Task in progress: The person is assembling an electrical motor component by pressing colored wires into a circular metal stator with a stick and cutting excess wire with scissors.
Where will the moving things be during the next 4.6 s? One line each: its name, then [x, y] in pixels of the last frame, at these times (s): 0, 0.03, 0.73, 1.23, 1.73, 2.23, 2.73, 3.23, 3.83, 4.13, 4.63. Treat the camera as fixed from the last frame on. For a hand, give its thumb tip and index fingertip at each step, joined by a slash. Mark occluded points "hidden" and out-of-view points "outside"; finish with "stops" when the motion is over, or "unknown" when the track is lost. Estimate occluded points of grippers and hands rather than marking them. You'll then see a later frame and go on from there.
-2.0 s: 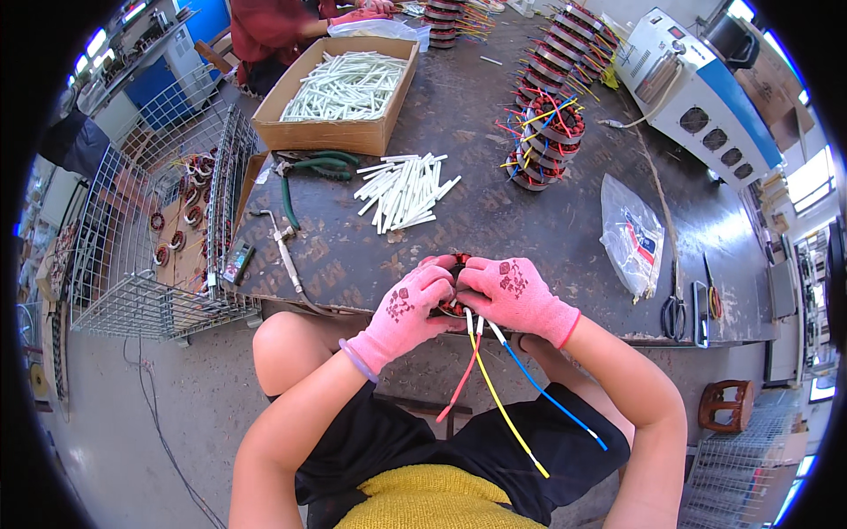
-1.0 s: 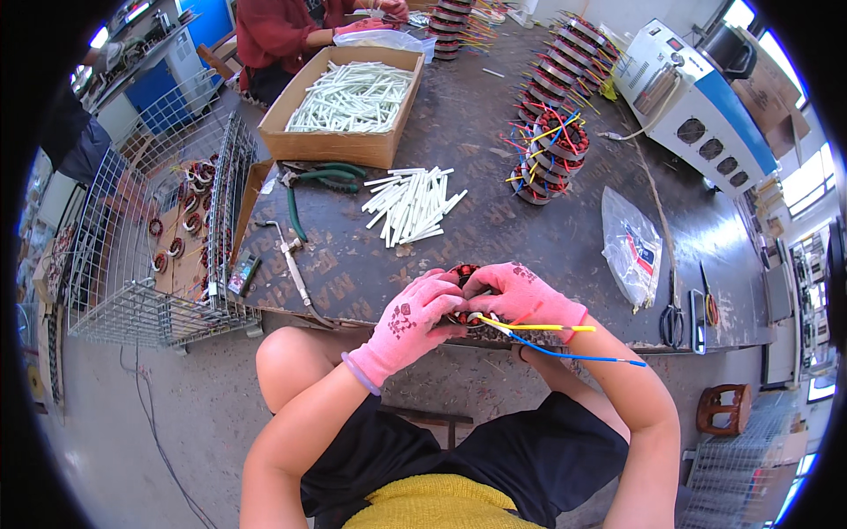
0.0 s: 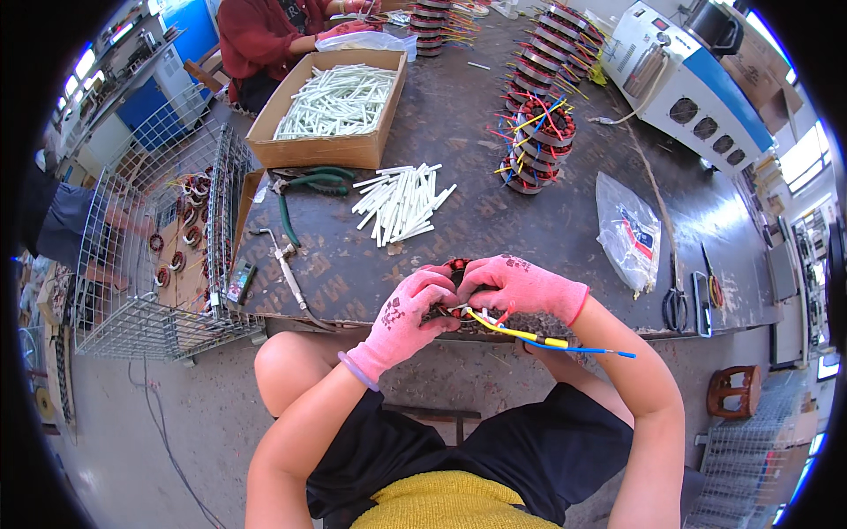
left hand: [454, 328]/[451, 304] [455, 328]/[451, 305] [453, 329]/[455, 306] [450, 320]/[459, 303] [446, 321]/[457, 305] [466, 390]/[488, 380] [438, 314]/[447, 306] [444, 315]/[459, 293] [449, 309]/[456, 297] [441, 308]/[450, 296] [452, 309]/[463, 297]
right hand: [476, 308]/[466, 305] [476, 308]/[466, 306] [479, 315]/[472, 308] [494, 303]/[484, 295] [490, 321]/[485, 299] [473, 312]/[473, 295] [470, 328]/[473, 301] [463, 324]/[468, 314] [675, 411]/[690, 382] [669, 355]/[680, 343] [626, 303]/[633, 297]

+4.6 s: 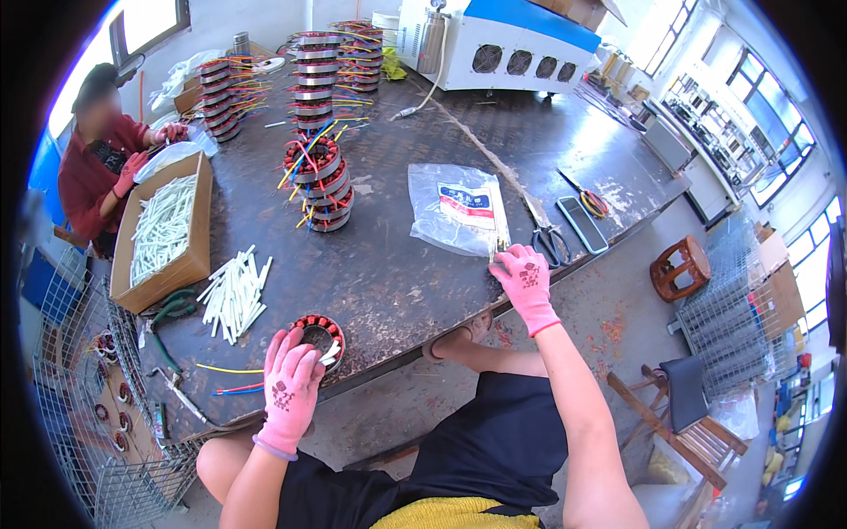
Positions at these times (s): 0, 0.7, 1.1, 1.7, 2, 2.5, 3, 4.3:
white cable tie: hidden [493, 255] [490, 261] [489, 270] [491, 274] [492, 277] [494, 279] [372, 405]
right hand: [493, 269]/[498, 259] [502, 280]/[497, 267] [504, 282]/[495, 269] [502, 290]/[491, 271] [503, 294]/[496, 272] [505, 298]/[495, 274] [497, 311]/[496, 276] [398, 435]/[389, 427]

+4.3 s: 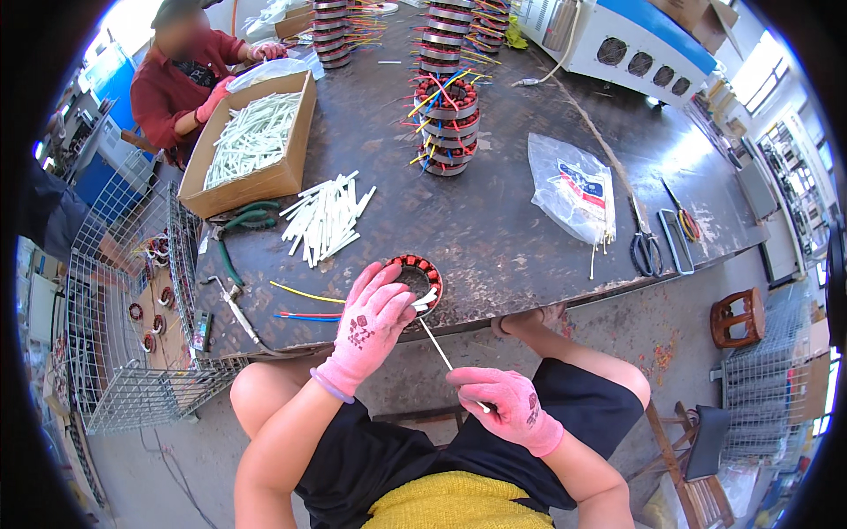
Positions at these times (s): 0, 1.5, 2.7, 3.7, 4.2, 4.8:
white cable tie: [450, 365] [418, 303] [428, 313] [430, 314] [434, 312] [421, 304]
right hand: [466, 403]/[463, 393] [425, 341]/[424, 328] [433, 323]/[427, 333] [433, 321]/[426, 330] [426, 308]/[423, 326] [426, 305]/[422, 296]

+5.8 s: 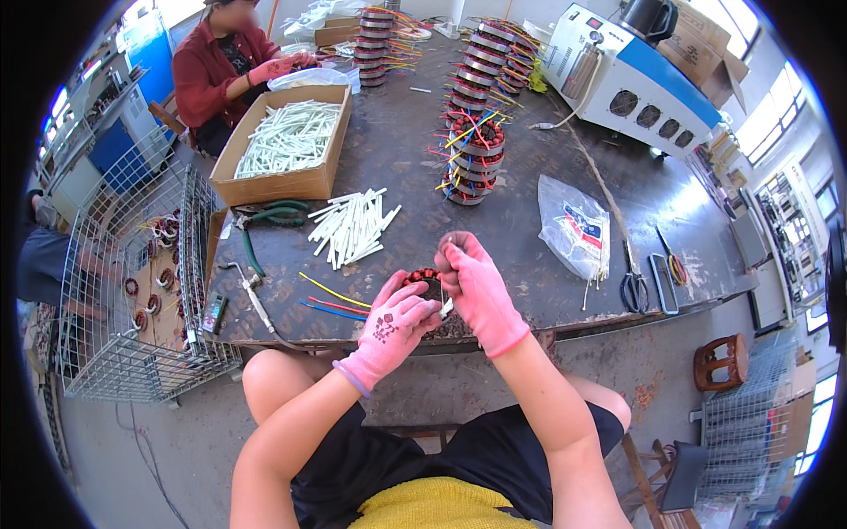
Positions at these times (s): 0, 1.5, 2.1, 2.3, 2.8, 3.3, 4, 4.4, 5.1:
ring stator with red coils and red, yellow and blue leads: [423, 298] [405, 294] [433, 302] stops
white cable tie: [447, 294] [411, 276] [461, 281] stops
white cable tie: [586, 292] [584, 290] [463, 363] [451, 369] [452, 367] [434, 319] [443, 329] stops
left hand: [434, 321]/[435, 309] [408, 319]/[417, 301] [425, 332]/[430, 315] [424, 330]/[428, 314] [424, 331]/[429, 314] [427, 321]/[424, 310] [432, 330]/[445, 314] stops
right hand: [444, 245]/[443, 245] [566, 323]/[568, 315] [479, 399]/[476, 396] [467, 413]/[460, 404] [461, 404]/[458, 396] [443, 362]/[441, 350] [452, 341]/[445, 343] [451, 337]/[443, 344] [443, 322]/[441, 341]

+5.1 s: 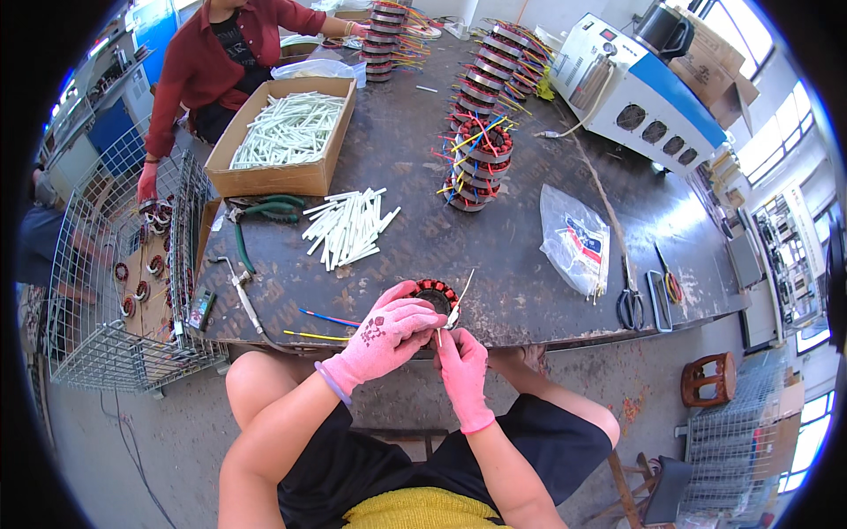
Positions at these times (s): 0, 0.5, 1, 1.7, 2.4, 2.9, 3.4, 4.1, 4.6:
white cable tie: [464, 291] [465, 290] [454, 282] [460, 284] [434, 284] [427, 285] [424, 292] [440, 296] [439, 298]
white cable tie: [439, 339] [442, 345] [441, 344] [456, 332] [420, 274] [420, 295] [413, 301] [425, 306] [424, 313]
white cable tie: hidden hidden hidden hidden hidden hidden [587, 296] [562, 339] [490, 360]
left hand: [429, 335]/[442, 322] [436, 335]/[439, 321] [435, 334]/[441, 320] [435, 339]/[440, 316] [433, 346]/[441, 318] [422, 345]/[429, 319] [405, 342]/[423, 324] [405, 339]/[420, 323] [428, 354]/[430, 329]
right hand: [440, 329]/[437, 348] [443, 337]/[447, 321] [446, 329]/[447, 319] [443, 333]/[443, 319] [436, 293]/[435, 296] [481, 283]/[475, 270] [589, 317]/[587, 308] [569, 362]/[580, 358] [511, 391]/[525, 383]

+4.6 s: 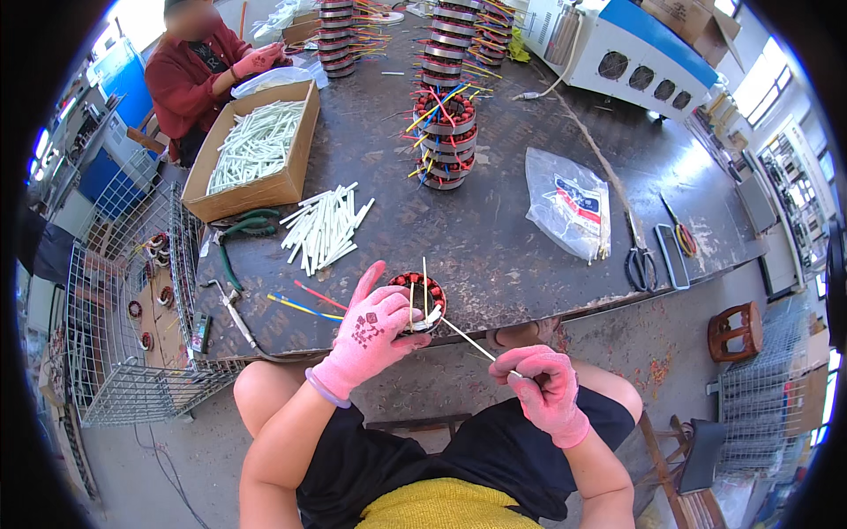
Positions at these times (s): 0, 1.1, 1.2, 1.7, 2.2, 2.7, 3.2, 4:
white cable tie: [425, 286] [419, 293] [417, 292] [419, 293] [421, 292] [422, 292] [429, 298] [436, 302]
white cable tie: [412, 304] [399, 308] [398, 308] [399, 309] [399, 314] [406, 315] [408, 323] [419, 319]
white cable tie: [479, 348] [475, 357] [475, 357] [462, 343] [448, 334] [443, 327] [438, 320] [437, 320]
left hand: [421, 346]/[419, 319] [416, 347]/[414, 322] [416, 347]/[413, 323] [416, 347]/[415, 323] [416, 345]/[415, 320] [416, 346]/[427, 307] [419, 343]/[433, 307] [423, 340]/[438, 307]
right hand: [507, 378]/[519, 370] [496, 391]/[510, 378] [494, 389]/[507, 376] [478, 366]/[475, 346] [448, 343]/[437, 330] [446, 334]/[438, 319] [446, 326]/[438, 337] [444, 322]/[440, 341]

